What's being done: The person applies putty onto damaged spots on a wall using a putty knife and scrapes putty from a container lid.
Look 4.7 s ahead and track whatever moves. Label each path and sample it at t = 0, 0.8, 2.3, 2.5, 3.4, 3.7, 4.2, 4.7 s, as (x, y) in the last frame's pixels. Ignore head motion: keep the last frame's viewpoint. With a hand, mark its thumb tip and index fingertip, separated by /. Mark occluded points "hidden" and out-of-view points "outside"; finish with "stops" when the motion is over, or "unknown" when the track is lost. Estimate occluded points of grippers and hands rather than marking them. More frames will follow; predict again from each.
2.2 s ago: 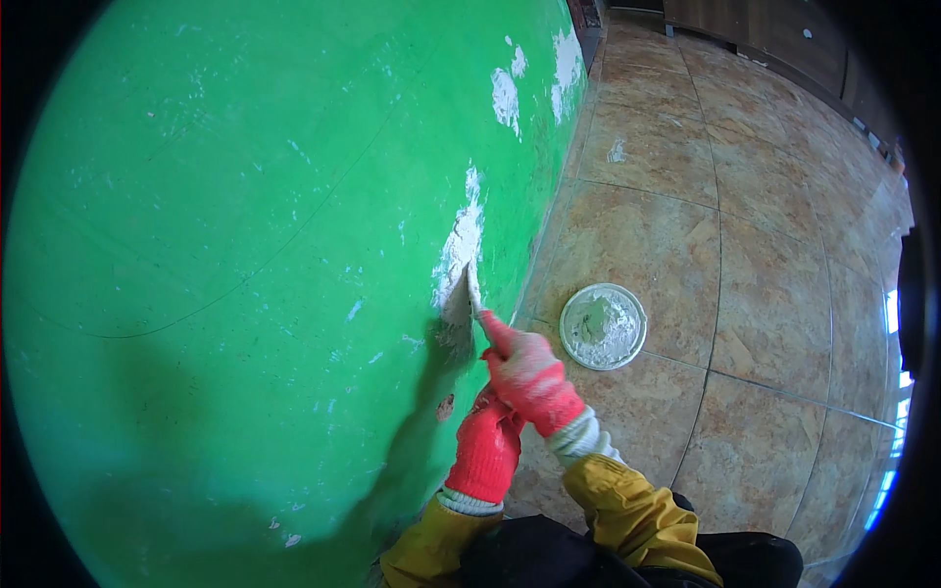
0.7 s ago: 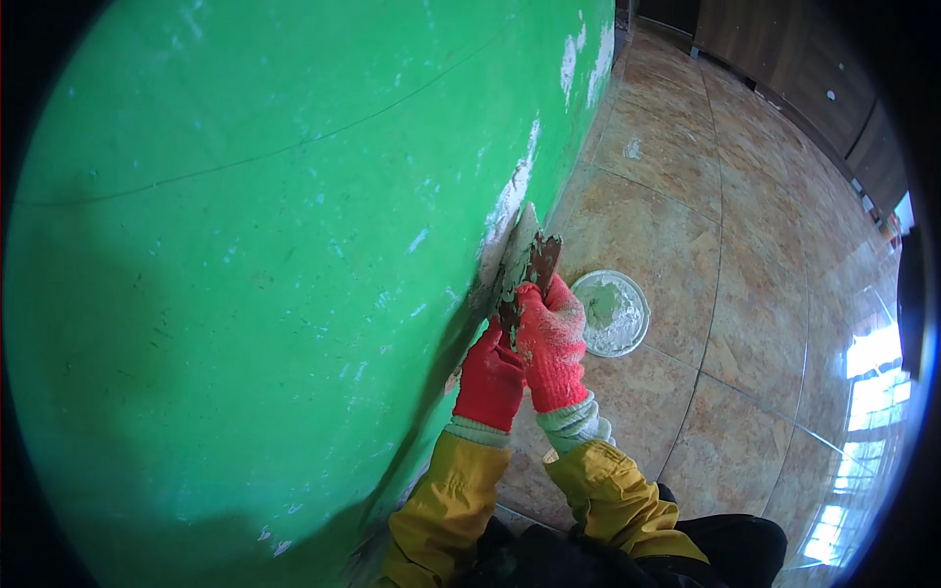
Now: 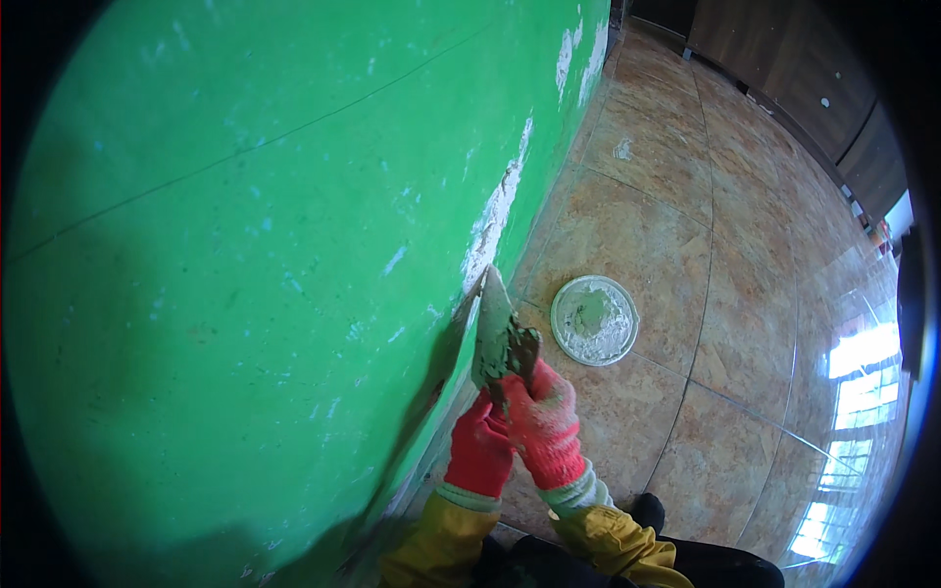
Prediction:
wide putty knife with red-brown handle: (500, 338) (465, 330) (550, 206) (552, 208) (528, 232) (519, 251) (497, 285) (485, 313)
left hand: (497, 396)/(508, 378) (488, 428)/(488, 406) (529, 253)/(552, 236) (525, 250)/(555, 244) (524, 281)/(543, 263) (517, 299)/(533, 279) (502, 327)/(514, 305) (490, 355)/(502, 333)
right hand: (511, 378)/(505, 350) (465, 396)/(476, 348) (571, 234)/(565, 212) (560, 238)/(555, 217) (547, 271)/(535, 257) (544, 292)/(526, 258) (532, 327)/(512, 282) (523, 356)/(501, 310)

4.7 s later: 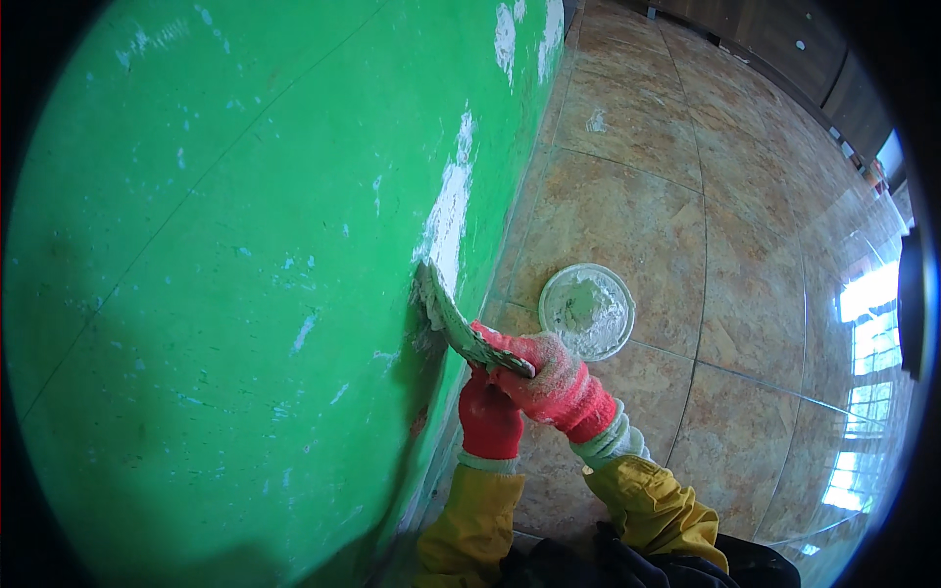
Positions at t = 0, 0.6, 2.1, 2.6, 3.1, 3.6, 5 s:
wide putty knife with red-brown handle: (460, 331) (487, 348) (519, 259) (481, 249) (468, 295) (453, 347) (507, 283)
left hand: (474, 371)/(485, 345) (480, 383)/(491, 356) (502, 317)/(528, 301) (504, 297)/(519, 281) (506, 335)/(514, 315) (493, 370)/(499, 354) (501, 397)/(515, 396)
right hand: (502, 376)/(471, 330) (514, 389)/(498, 356) (542, 293)/(530, 280) (516, 288)/(493, 246) (520, 332)/(488, 298) (506, 374)/(477, 344) (557, 296)/(536, 259)

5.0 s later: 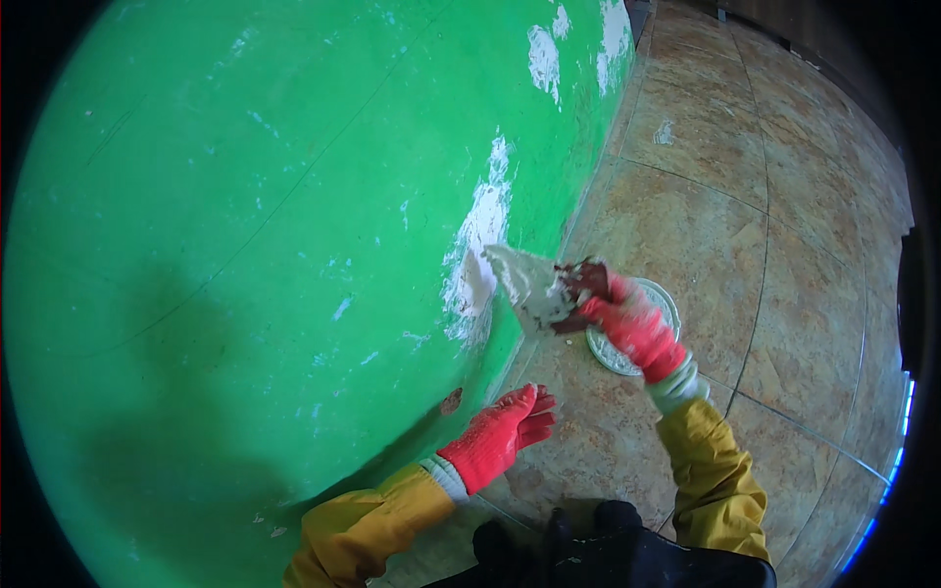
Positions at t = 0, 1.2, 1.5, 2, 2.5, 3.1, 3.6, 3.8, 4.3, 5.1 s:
wide putty knife with red-brown handle: (541, 288) (501, 258) (514, 291) (520, 171) (517, 174) (511, 195) (507, 212) (491, 277) (523, 246) (483, 341)
left hand: (528, 392)/(546, 394) (563, 367)/(579, 367) (570, 374)/(588, 372) (592, 430)/(603, 420) (521, 453)/(536, 445) (535, 415)/(552, 407) (547, 411)/(562, 403) (547, 414)/(562, 404) (520, 435)/(535, 425) (561, 422)/(576, 417)
right hand: (586, 305)/(570, 269) (544, 238)/(515, 232) (562, 267)/(531, 260) (580, 158)/(549, 144) (568, 155)/(535, 142) (560, 169)/(530, 157) (550, 187)/(521, 179) (525, 244)/(497, 244) (573, 232)/(538, 214) (524, 319)/(499, 315)

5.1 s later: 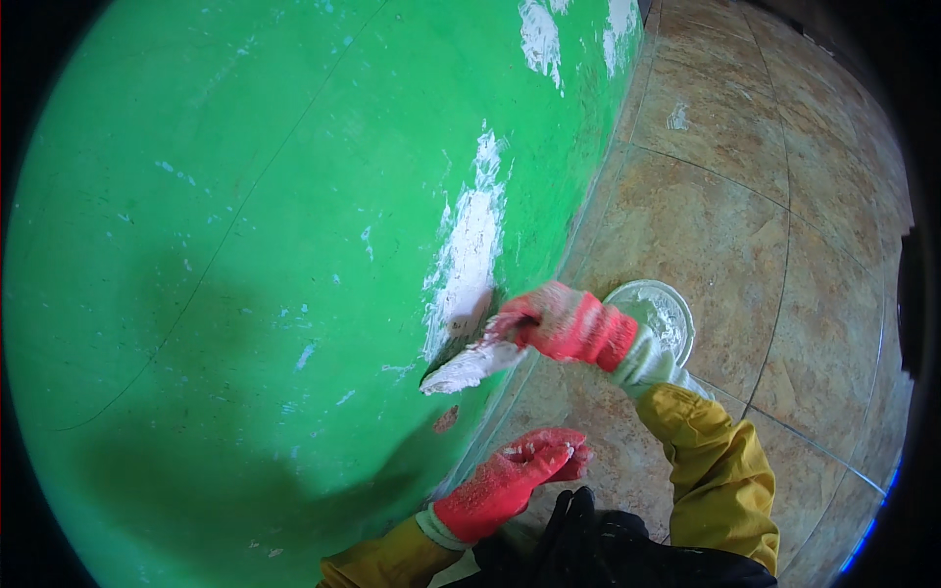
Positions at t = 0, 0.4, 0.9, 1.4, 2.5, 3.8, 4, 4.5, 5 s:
wide putty knife with red-brown handle: (479, 357) (542, 338) (526, 284) (491, 282) (500, 341) (489, 326) (474, 332) (544, 345) (545, 272)
left hand: (560, 451)/(578, 442) (556, 447)/(568, 430) (499, 348)/(532, 319) (509, 353)/(516, 313) (498, 398)/(522, 382) (513, 397)/(536, 381) (499, 397)/(519, 385) (534, 395)/(558, 376) (536, 417)/(548, 393)
right hand: (525, 332)/(496, 329) (585, 348)/(571, 324) (544, 304)/(545, 274) (474, 325)/(493, 254) (481, 411)/(494, 353) (491, 421)/(501, 354) (469, 423)/(461, 361) (580, 390)/(575, 349) (583, 275)/(571, 244)

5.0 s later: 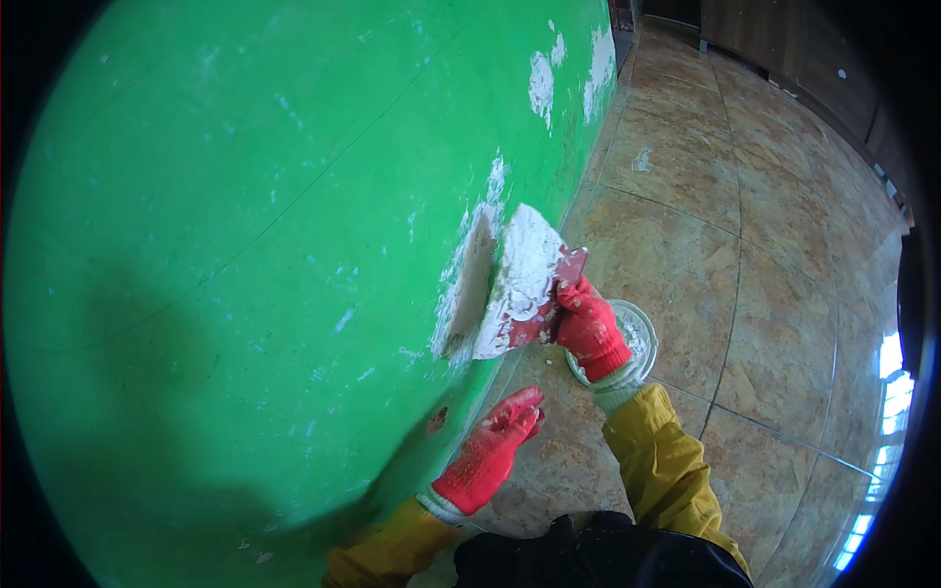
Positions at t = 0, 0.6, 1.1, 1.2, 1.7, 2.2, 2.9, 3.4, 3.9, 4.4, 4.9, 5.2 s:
wide putty knife with red-brown handle: (526, 282) (492, 290) (490, 294) (492, 294) (518, 286) (519, 263) (499, 267) (498, 275) (568, 289) (545, 242) (530, 218) (541, 233)
left hand: (524, 409)/(531, 391) (534, 443)/(546, 434) (537, 449)/(550, 442) (538, 448)/(552, 440) (535, 440)/(551, 435) (520, 436)/(537, 426) (533, 422)/(551, 416) (519, 371)/(556, 330) (556, 278)/(566, 265) (534, 235)/(541, 218) (528, 210)/(534, 187) (489, 314)/(496, 293)
right hand: (561, 284)/(549, 259) (523, 287)/(516, 272) (522, 292)/(515, 281) (527, 291)/(520, 279) (551, 282)/(546, 273) (545, 296)/(544, 253) (522, 326)/(503, 288) (521, 327)/(502, 304) (553, 292)/(539, 271) (550, 250)/(529, 235) (566, 214)/(543, 198) (575, 248)/(560, 224)

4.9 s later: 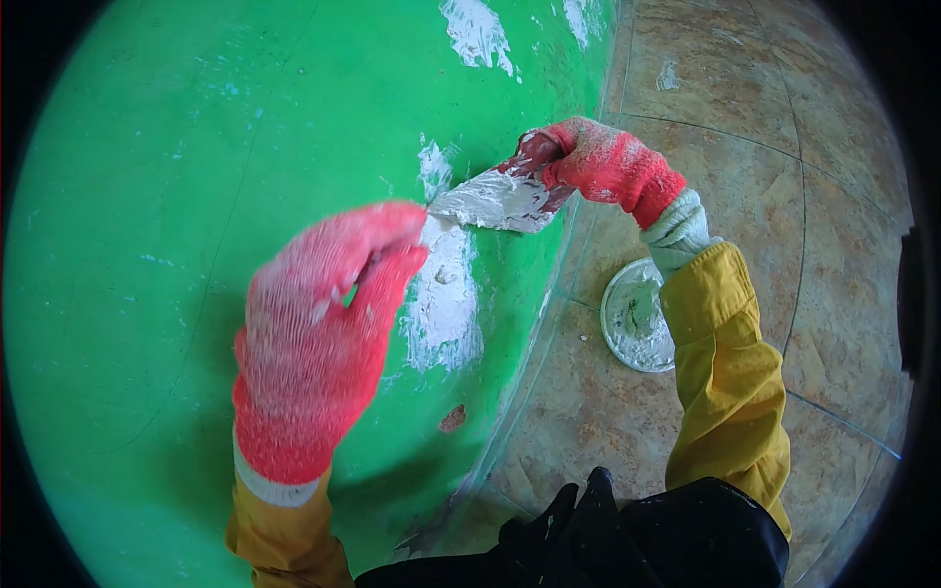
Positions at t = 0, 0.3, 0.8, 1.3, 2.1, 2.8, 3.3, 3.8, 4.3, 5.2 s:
wide putty knife with red-brown handle: (507, 198) (514, 219) (502, 297) (485, 327) (486, 274) (462, 254) (475, 305) (507, 249) (497, 315) (506, 172)
left hand: (405, 257)/(408, 222) (406, 373)/(409, 350) (434, 457)/(437, 443) (467, 458)/(471, 443) (493, 347)/(526, 323) (491, 348)/(519, 315) (527, 369)/(553, 345) (538, 322)/(560, 303) (536, 378)/(555, 362) (476, 166)/(462, 126)
right hand: (551, 182)/(517, 169) (562, 230)/(538, 202) (537, 323)/(528, 293) (531, 354)/(518, 326) (499, 309)/(499, 270) (438, 333)/(449, 267) (454, 385)/(449, 323) (498, 315)/(499, 273) (488, 391)/(483, 341) (539, 165)/(517, 153)

